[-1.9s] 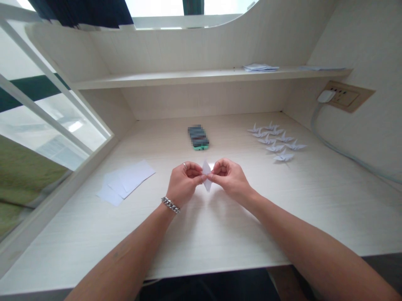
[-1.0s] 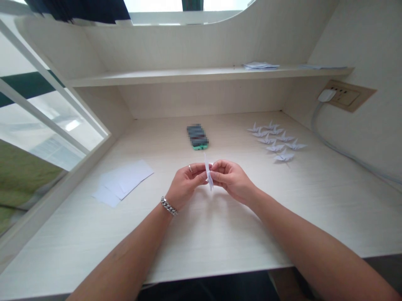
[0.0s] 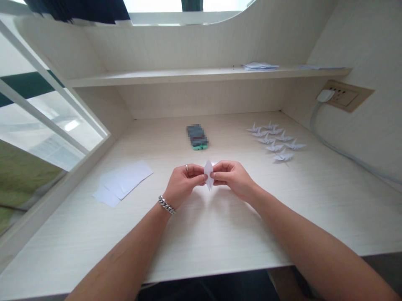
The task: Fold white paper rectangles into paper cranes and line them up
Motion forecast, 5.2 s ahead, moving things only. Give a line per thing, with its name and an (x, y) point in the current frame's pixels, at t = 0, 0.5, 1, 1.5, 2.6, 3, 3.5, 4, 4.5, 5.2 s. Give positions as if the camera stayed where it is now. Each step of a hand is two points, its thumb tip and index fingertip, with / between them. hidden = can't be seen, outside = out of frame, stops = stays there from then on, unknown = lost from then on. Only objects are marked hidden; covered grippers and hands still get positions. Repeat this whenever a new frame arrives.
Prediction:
white paper crane: (209, 174) (208, 178) (208, 177) (207, 179) (208, 179) (210, 177) (207, 174) (208, 172) (204, 167) (204, 166)
left hand: (211, 178)/(208, 174) (208, 179)/(208, 175) (210, 173)/(209, 173) (206, 173)/(206, 177) (208, 172)/(208, 175) (208, 170)/(208, 174) (206, 171)/(205, 172) (206, 172)/(207, 172) (208, 172)/(202, 169) (210, 171)/(206, 170)
right hand: (210, 175)/(211, 173) (209, 174)/(210, 173) (208, 173)/(208, 168) (208, 175)/(208, 176) (208, 174)/(210, 176) (209, 171)/(209, 174) (208, 172)/(207, 171) (208, 175)/(207, 173) (207, 172)/(206, 171) (209, 173)/(202, 170)

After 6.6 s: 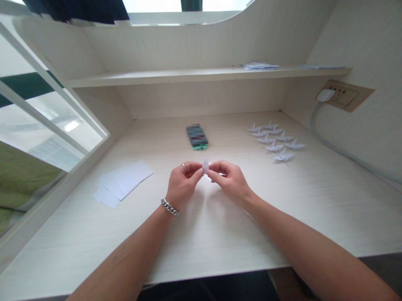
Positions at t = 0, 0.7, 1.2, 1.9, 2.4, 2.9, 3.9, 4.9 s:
white paper crane: (205, 167) (209, 172) (209, 175) (205, 171) (206, 174) (204, 169) (207, 174) (206, 184)
left hand: (207, 170)/(203, 168) (211, 172)/(205, 169) (211, 174)/(206, 169) (208, 172)/(204, 166) (208, 170)/(205, 174) (205, 168)/(204, 168) (211, 173)/(210, 174) (212, 183)/(209, 185)
right hand: (207, 172)/(207, 171) (207, 171)/(212, 166) (207, 171)/(209, 173) (204, 177)/(206, 179) (206, 176)/(210, 184) (207, 173)/(207, 178) (209, 171)/(209, 169) (211, 182)/(212, 182)

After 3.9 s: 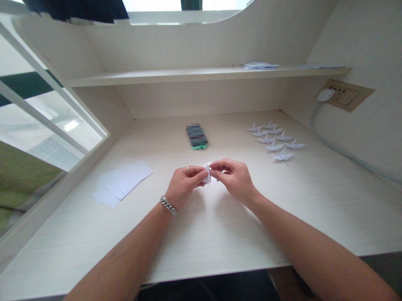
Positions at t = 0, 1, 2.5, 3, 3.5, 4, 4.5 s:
white paper crane: (207, 174) (206, 183) (206, 184) (204, 182) stops
left hand: (210, 172)/(210, 174) (212, 182)/(209, 185) (211, 183)/(209, 186) (210, 178)/(207, 181) (210, 178)/(206, 181) (210, 173)/(206, 178) (211, 177)/(208, 180)
right hand: (209, 171)/(209, 168) (210, 182)/(212, 181) (210, 183)/(209, 184) (212, 176)/(210, 180) (211, 179)/(210, 181) (212, 175)/(208, 177) (211, 176)/(209, 178)

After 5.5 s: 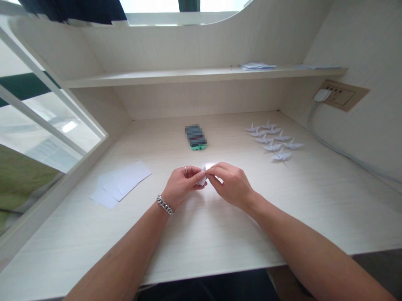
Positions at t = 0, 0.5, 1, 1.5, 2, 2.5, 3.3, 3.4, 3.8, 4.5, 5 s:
left hand: (208, 174)/(206, 177) (207, 170)/(203, 172) (209, 171)/(205, 173) (208, 169)/(206, 170) (209, 172)/(205, 166) (209, 172)/(204, 169) (211, 173)/(206, 176) (210, 171)/(206, 175) (209, 173)/(205, 171) (206, 173)/(204, 171) (210, 174)/(207, 177)
right hand: (211, 174)/(206, 178) (209, 173)/(207, 176) (208, 173)/(206, 177) (209, 168)/(206, 174) (209, 170)/(208, 178) (209, 167)/(210, 171) (205, 171)/(207, 174) (205, 170)/(207, 175) (204, 172)/(206, 176) (210, 174)/(210, 178) (210, 174)/(211, 180)

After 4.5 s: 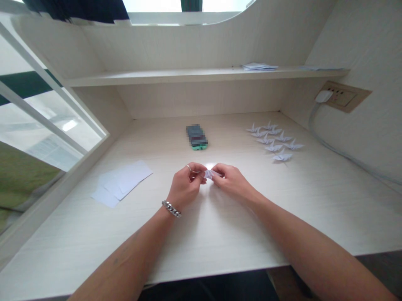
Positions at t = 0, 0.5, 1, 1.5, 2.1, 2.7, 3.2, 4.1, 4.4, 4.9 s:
left hand: (207, 173)/(206, 171) (211, 174)/(208, 178) (211, 173)/(206, 181) (211, 174)/(207, 182) (206, 167)/(205, 175) (210, 173)/(206, 183) (206, 170)/(206, 179) (205, 168)/(204, 178) (206, 170)/(203, 179) (210, 170)/(206, 182)
right hand: (211, 174)/(211, 179) (212, 174)/(212, 181) (209, 173)/(213, 179) (209, 174)/(214, 182) (214, 166)/(211, 173) (210, 172)/(211, 180) (214, 167)/(212, 176) (217, 163)/(219, 176) (221, 159)/(225, 178) (215, 164)/(219, 175)

